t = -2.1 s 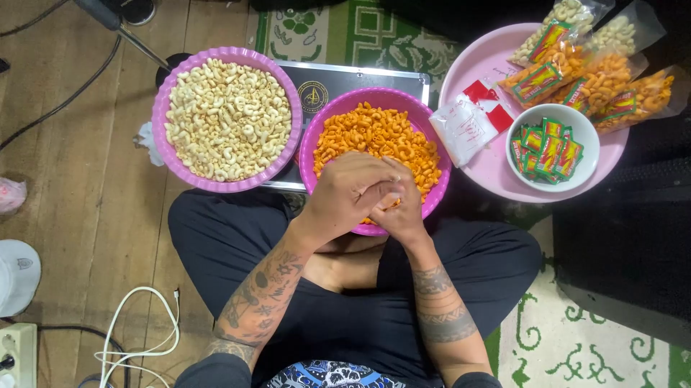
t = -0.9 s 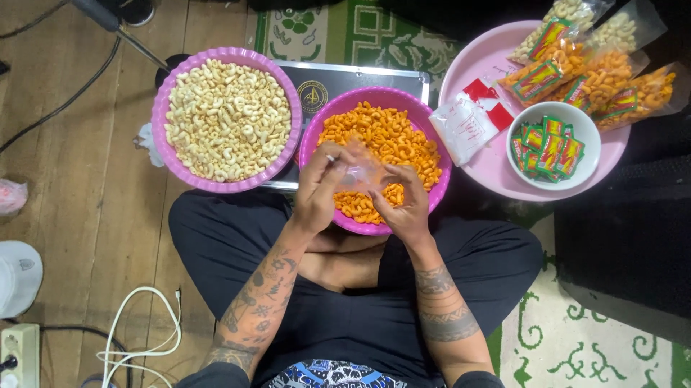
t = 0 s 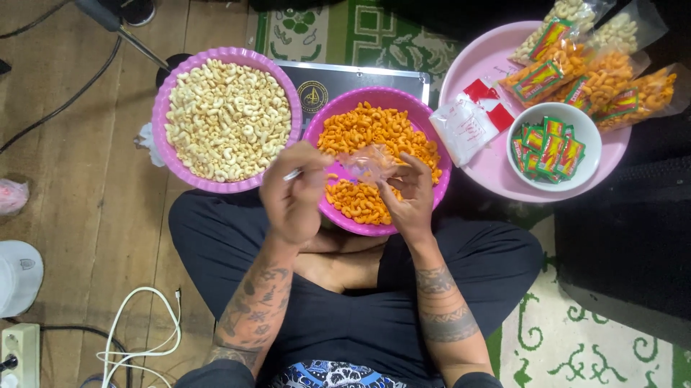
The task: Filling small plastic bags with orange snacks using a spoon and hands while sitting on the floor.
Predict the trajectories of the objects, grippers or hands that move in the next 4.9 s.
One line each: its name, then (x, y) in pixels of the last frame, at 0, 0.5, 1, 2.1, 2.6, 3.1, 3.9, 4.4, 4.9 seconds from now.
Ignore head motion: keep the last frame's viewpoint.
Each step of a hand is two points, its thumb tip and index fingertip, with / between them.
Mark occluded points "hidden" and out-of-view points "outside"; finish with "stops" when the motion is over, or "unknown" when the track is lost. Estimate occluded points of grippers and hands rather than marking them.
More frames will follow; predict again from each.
white plastic spoon: (294, 175) (294, 166) hidden (331, 168) (316, 167) (375, 201) (310, 170) (329, 177) (319, 181)
small clear plastic bag: (370, 166) (374, 168) (385, 200) (430, 179) (413, 180) (387, 192) (417, 177) (416, 178) (411, 176)
left hand: (310, 178)/(334, 160) (357, 176)/(368, 182) (380, 222)/(374, 205) (323, 173)/(329, 161) (291, 167)/(290, 160) (370, 193)/(384, 193) (301, 167)/(309, 165) (317, 175)/(321, 170) (307, 178)/(310, 172)
right hand: (380, 182)/(407, 152) (363, 203)/(408, 152) (360, 216)/(371, 183) (393, 179)/(415, 160) (378, 184)/(396, 161) (365, 204)/(376, 170) (385, 178)/(404, 160) stops

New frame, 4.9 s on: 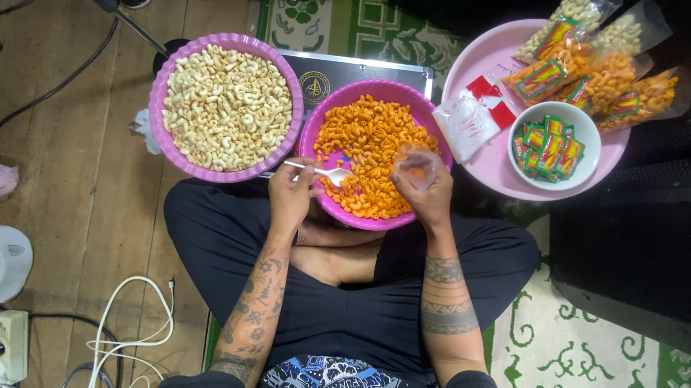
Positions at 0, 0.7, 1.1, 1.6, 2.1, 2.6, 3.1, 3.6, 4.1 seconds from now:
white plastic spoon: (321, 171) (368, 161) (399, 178) (384, 182) (315, 147) (341, 151) (341, 155) (348, 153) (389, 182)
small clear plastic bag: (416, 169) (397, 172) (402, 185) (392, 187) (409, 172) (413, 174) (413, 172) (409, 174) (397, 182)
left hand: (309, 168)/(312, 163) (373, 162)/(382, 158) (403, 195)/(413, 190) (388, 181)/(387, 179) (304, 148)/(307, 145) (328, 153)/(328, 146) (322, 155)/(321, 149) (326, 152)/(326, 148) (390, 180)/(403, 174)
right hand: (390, 174)/(410, 151) (375, 184)/(392, 159) (375, 191)/(382, 168) (374, 186)/(380, 174) (385, 167)/(393, 161) (389, 167)/(398, 160) (389, 166)/(398, 159) (382, 170)/(394, 160) (377, 186)/(383, 167)

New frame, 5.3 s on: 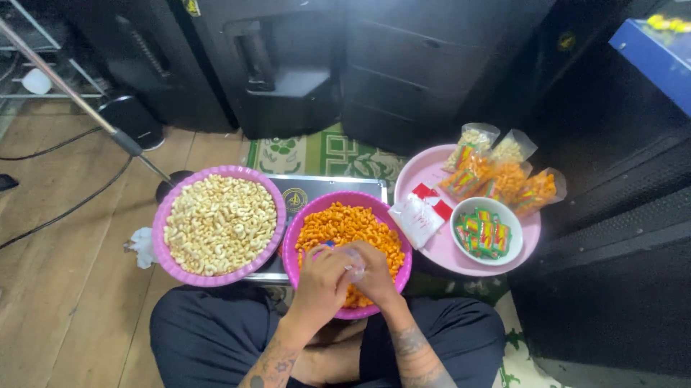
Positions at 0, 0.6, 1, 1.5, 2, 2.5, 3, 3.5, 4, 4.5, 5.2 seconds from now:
white plastic spoon: hidden (337, 249) (322, 252) (328, 252) (356, 246) (353, 257) (351, 269) (348, 280) (301, 251) (324, 255) (326, 250)
small clear plastic bag: (353, 265) (385, 259) (396, 258) (398, 256) (381, 257) (369, 269) (360, 279) (364, 275) (393, 258) stops
left hand: (351, 273)/(357, 266) (329, 254)/(329, 252) (312, 253)/(313, 250) (316, 252)/(316, 246) (353, 250)/(355, 244) (369, 269)/(378, 269) (363, 278)/(368, 280) (357, 276)/(357, 274) (295, 252)/(294, 250) (316, 255)/(318, 255) (308, 253)/(311, 250)
right hand: (341, 270)/(339, 252) (370, 259)/(375, 245) (378, 255)/(384, 247) (378, 252)/(387, 245) (356, 259)/(367, 248) (357, 274)/(356, 260) (343, 273)/(346, 266) (350, 268)/(356, 263) (377, 243)/(384, 249) (376, 247)/(383, 249) (374, 248)/(380, 247)

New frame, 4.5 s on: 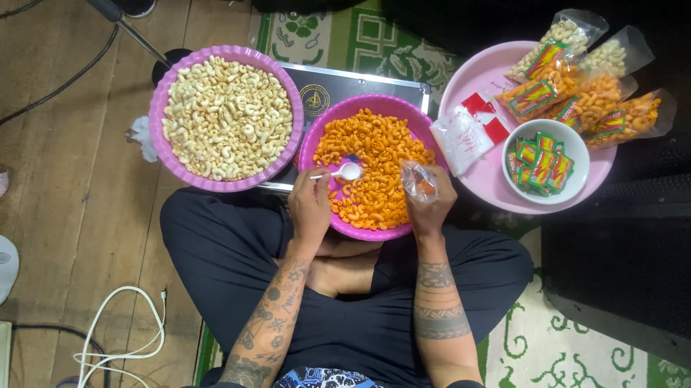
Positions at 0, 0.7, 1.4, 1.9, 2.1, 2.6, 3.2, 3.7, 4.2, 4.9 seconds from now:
white plastic spoon: (337, 174) (340, 168) (403, 186) (399, 191) (397, 193) (376, 188) (351, 182) (334, 179) (327, 181) hidden
small clear plastic bag: (419, 181) (419, 182) (398, 184) (393, 190) (392, 193) (383, 202) (402, 187) (408, 183) (409, 183) (389, 191)
left hand: (328, 173)/(329, 173) (318, 170)/(321, 166) (394, 192)/(403, 189) (401, 202)/(411, 207) (389, 201)/(400, 203) (393, 206)/(387, 204) (343, 187)/(344, 185) (325, 179)/(324, 176) (305, 180)/(303, 173) (386, 199)/(398, 201)
right hand: (402, 169)/(410, 171) (399, 170)/(407, 169) (380, 181)/(391, 171) (379, 185)/(382, 177) (380, 186)/(382, 180) (366, 194)/(370, 187) (387, 176)/(397, 174) (392, 172)/(398, 170) (391, 173)/(398, 169) (370, 187)/(372, 180)

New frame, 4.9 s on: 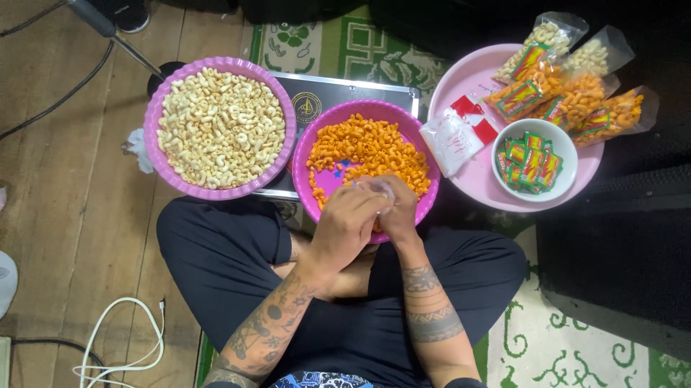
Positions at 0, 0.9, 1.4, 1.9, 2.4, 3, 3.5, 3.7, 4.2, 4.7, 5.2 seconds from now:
white plastic spoon: hidden hidden (353, 192) (339, 176) (334, 174) (357, 174) (364, 184) (367, 188) (373, 197) (378, 196) (384, 196)
small clear plastic bag: (383, 193) (376, 205) (376, 193) (400, 182) (402, 183) (396, 187) (383, 200) (390, 193) (383, 197) (379, 209) (384, 196)
left hand: (379, 202)/(391, 203) (381, 208)/(383, 208) (347, 196)/(349, 195) (327, 176)/(329, 173) (309, 173)/(310, 168) (340, 167)/(335, 162) (383, 197)/(390, 194) (379, 196)/(396, 197) (380, 197)/(377, 194) (383, 204)/(383, 202) (386, 207)/(391, 208)
right hand: (365, 190)/(367, 183) (354, 199)/(358, 193) (363, 184)/(369, 176) (387, 173)/(393, 172) (389, 171)/(394, 171) (379, 179)/(387, 172) (367, 189)/(368, 187) (369, 186)/(375, 182) (363, 195)/(374, 181) (358, 193)/(362, 190) (369, 186)/(373, 180)

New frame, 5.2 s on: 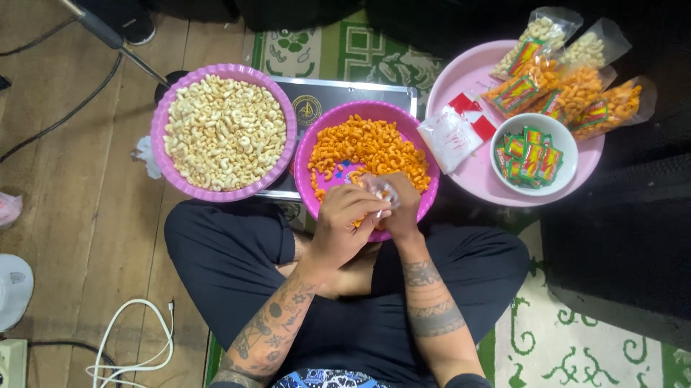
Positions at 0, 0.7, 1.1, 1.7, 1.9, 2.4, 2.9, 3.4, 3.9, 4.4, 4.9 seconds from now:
white plastic spoon: (382, 195) hidden hidden (340, 179) (341, 179) (325, 172) (350, 186) (378, 201) (367, 196) (361, 199) hidden
small clear plastic bag: (383, 196) (376, 195) (373, 194) (398, 185) (401, 185) (395, 186) (382, 197) (381, 199) (383, 199) (377, 200) (391, 192)
left hand: (384, 206)/(389, 207) (386, 206)/(391, 209) (381, 205)/(381, 205) (330, 178)/(329, 177) (329, 179)/(329, 175) (295, 170)/(295, 167) (384, 203)/(391, 201) (377, 201)/(383, 198) (366, 197)/(366, 193) (365, 198)/(362, 196) (339, 191)/(348, 184)
right hand: (368, 186)/(373, 180) (361, 193)/(363, 186) (358, 190)/(362, 181) (382, 173)/(389, 176) (383, 173)/(390, 176) (377, 174)/(385, 176) (361, 190)/(370, 184) (358, 193)/(365, 187) (356, 197)/(366, 187) (354, 198)/(366, 188) (374, 181)/(378, 181)

